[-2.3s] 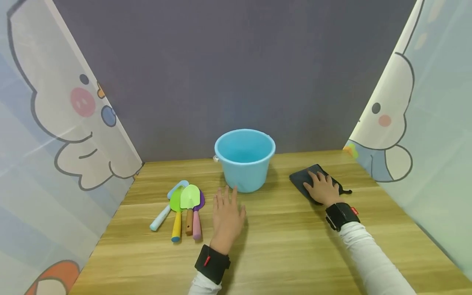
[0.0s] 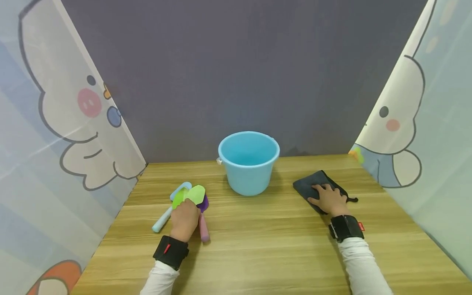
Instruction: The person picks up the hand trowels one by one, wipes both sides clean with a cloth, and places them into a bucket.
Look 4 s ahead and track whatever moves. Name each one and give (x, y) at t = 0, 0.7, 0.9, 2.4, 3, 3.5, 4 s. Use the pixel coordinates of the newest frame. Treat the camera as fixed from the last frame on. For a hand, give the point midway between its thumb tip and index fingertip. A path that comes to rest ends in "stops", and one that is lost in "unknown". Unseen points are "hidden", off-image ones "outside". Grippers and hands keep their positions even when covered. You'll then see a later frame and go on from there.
light green trowel with wooden handle: (193, 201) (217, 196) (225, 197) (254, 190) (258, 189) stops
dark grey cloth: (319, 190) (319, 191) (318, 192) (316, 180) (291, 175) (280, 182) (277, 184)
left hand: (189, 214) (208, 206) (218, 206) (245, 200) (251, 198) (254, 196) (252, 194)
right hand: (314, 196) (314, 196) (314, 196) (318, 176) (294, 175) (262, 178) (260, 175)

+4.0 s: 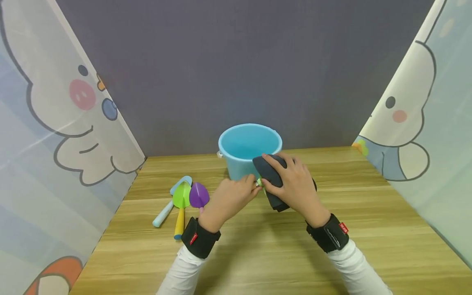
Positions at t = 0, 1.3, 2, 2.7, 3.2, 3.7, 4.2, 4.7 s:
dark grey cloth: (280, 180) (280, 179) (285, 177) (294, 171) (304, 168) (309, 164) (294, 172) (279, 176)
right hand: (263, 170) (272, 164) (280, 163) (293, 157) (303, 152) (313, 148) (297, 157) (277, 165)

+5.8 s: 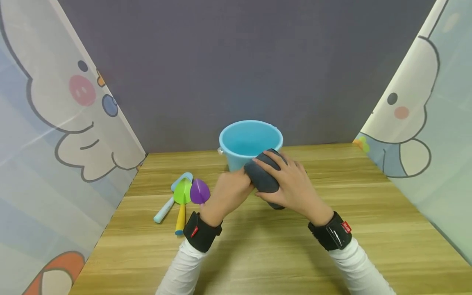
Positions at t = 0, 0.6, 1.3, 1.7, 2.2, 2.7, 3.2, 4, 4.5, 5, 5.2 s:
light green trowel with wooden handle: hidden hidden hidden hidden (254, 170) (254, 168) (254, 167) (249, 162) (251, 165) hidden hidden
dark grey cloth: (269, 175) (268, 176) (269, 174) (271, 173) (276, 173) (281, 173) (287, 167) (298, 159) (276, 166) (267, 167) (267, 168)
left hand: (253, 178) (254, 177) (250, 176) (248, 178) (247, 177) (245, 176) (245, 175) (244, 168) (247, 172) (250, 185) (249, 185)
right hand: (255, 179) (257, 175) (257, 174) (259, 173) (265, 171) (273, 163) (281, 157) (295, 146) (273, 160) (261, 169) (260, 169)

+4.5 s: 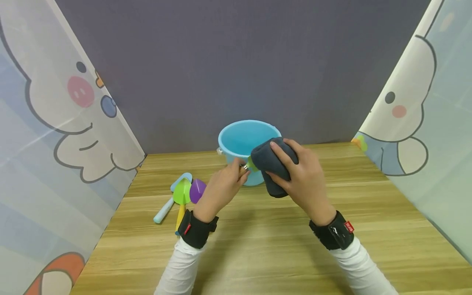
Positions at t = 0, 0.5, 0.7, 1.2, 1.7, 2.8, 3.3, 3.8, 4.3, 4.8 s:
light green trowel with wooden handle: (250, 165) hidden hidden hidden (252, 175) (256, 171) (256, 170) (253, 168) (253, 167) (256, 161)
dark grey cloth: (275, 165) (266, 166) (266, 167) (266, 167) (269, 166) (276, 163) (280, 162) (276, 159) (275, 156) (283, 151)
left hand: (246, 171) (249, 184) (248, 184) (249, 183) (250, 178) (247, 178) (247, 178) (245, 178) (245, 176) (248, 168)
right hand: (271, 159) (260, 168) (259, 168) (260, 167) (263, 165) (273, 156) (276, 155) (271, 153) (270, 150) (280, 143)

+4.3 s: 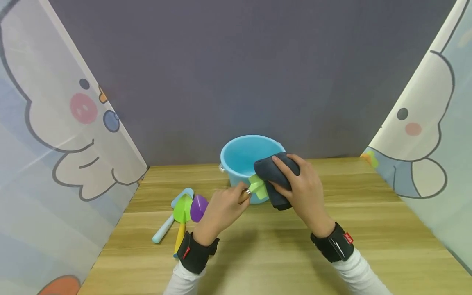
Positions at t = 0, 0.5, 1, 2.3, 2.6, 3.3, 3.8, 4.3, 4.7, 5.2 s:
light green trowel with wooden handle: (254, 188) (258, 181) (254, 179) (243, 162) (244, 165) (247, 174) stops
dark grey cloth: (278, 178) (287, 173) (294, 171) (303, 168) (305, 167) (304, 169) (302, 171) (298, 172) (297, 171) (303, 170)
left hand: (246, 197) (250, 189) (245, 188) (240, 165) (242, 165) (246, 168) (241, 163) (215, 170) (195, 207) (198, 231)
right hand: (272, 171) (283, 165) (291, 162) (306, 158) (307, 157) (305, 159) (304, 161) (300, 162) (299, 161) (305, 159)

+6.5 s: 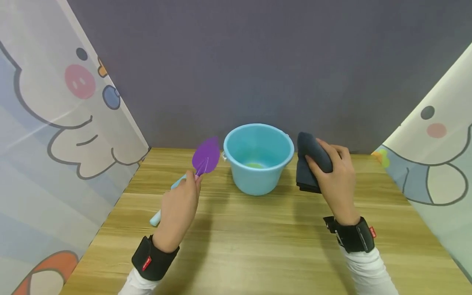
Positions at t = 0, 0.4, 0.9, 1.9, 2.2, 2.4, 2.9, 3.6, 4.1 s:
dark grey cloth: (313, 161) (308, 162) (281, 168) (271, 173) (272, 172) (274, 172) (278, 170) (284, 166) (291, 163)
purple trowel with pink handle: (200, 171) (235, 158) (261, 166) (257, 170) (258, 168) (259, 168) (261, 166) stops
left hand: (192, 183) (223, 174) (250, 177) (248, 181) (247, 182) (248, 183) (249, 182) (247, 182) (250, 178)
right hand: (316, 150) (311, 149) (280, 158) (266, 164) (267, 164) (269, 163) (274, 160) (283, 155) (292, 152)

